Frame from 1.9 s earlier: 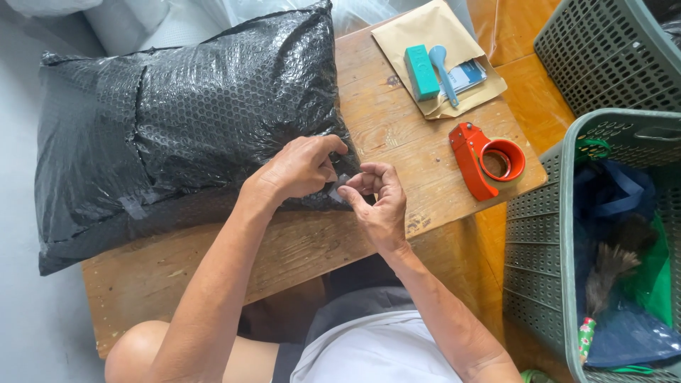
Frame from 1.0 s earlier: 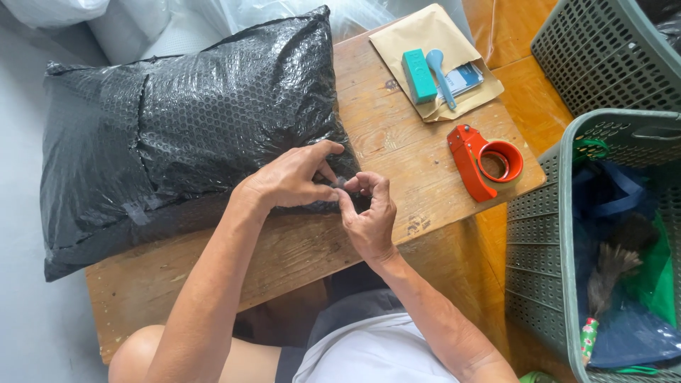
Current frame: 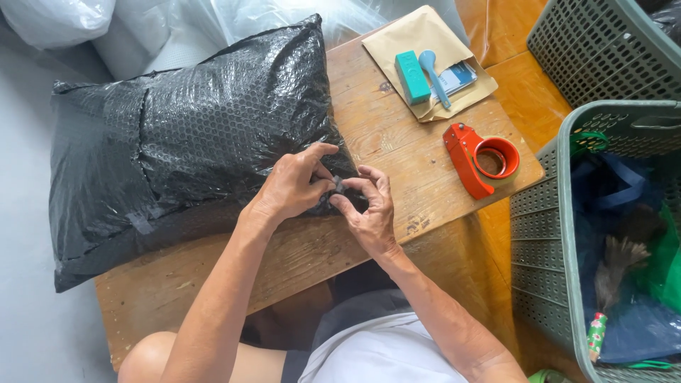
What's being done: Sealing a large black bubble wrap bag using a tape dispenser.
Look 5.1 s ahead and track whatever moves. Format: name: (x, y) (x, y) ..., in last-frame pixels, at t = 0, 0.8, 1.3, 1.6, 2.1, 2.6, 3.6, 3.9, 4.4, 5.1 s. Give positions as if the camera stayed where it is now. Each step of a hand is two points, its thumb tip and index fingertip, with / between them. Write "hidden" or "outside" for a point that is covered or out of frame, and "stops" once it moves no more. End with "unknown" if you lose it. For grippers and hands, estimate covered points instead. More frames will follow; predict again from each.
left hand: (328, 186)/(339, 148) (330, 183)/(337, 146) (327, 183)/(327, 137) (331, 175)/(322, 133) (330, 181)/(311, 143) (328, 179)/(306, 140) (318, 189)/(309, 142) (320, 186)/(310, 141) (329, 189)/(312, 144) (85, 205)/(41, 221)
right hand: (331, 198)/(345, 184) (341, 184)/(344, 184) (342, 182)/(361, 184) (342, 179)/(363, 169) (333, 173)/(354, 172) (339, 177)/(352, 171) (326, 187)/(352, 171) (333, 202)/(346, 175) (334, 198)/(338, 181) (336, 199)/(348, 163)

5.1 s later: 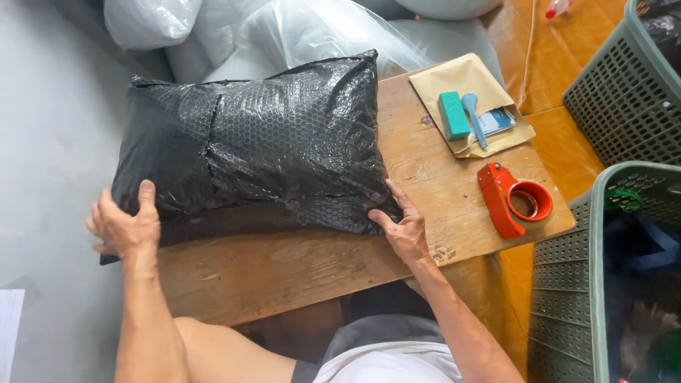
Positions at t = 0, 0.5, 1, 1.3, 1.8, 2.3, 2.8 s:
large black bubble wrap bag: (253, 154) (278, 202) (272, 183) (241, 98) (289, 204) (282, 204) (289, 212)
left hand: (148, 183)/(106, 191) (166, 251)/(151, 257) (112, 174)/(142, 186) (25, 173)/(16, 125) (178, 257)/(165, 244) (247, 263)/(188, 222) (246, 267)/(179, 229)
right hand: (370, 212)/(386, 180) (431, 248)/(432, 195) (396, 94)/(375, 140) (447, 61)/(396, 67) (430, 200)/(425, 170) (367, 235)/(383, 184) (492, 246)/(456, 214)

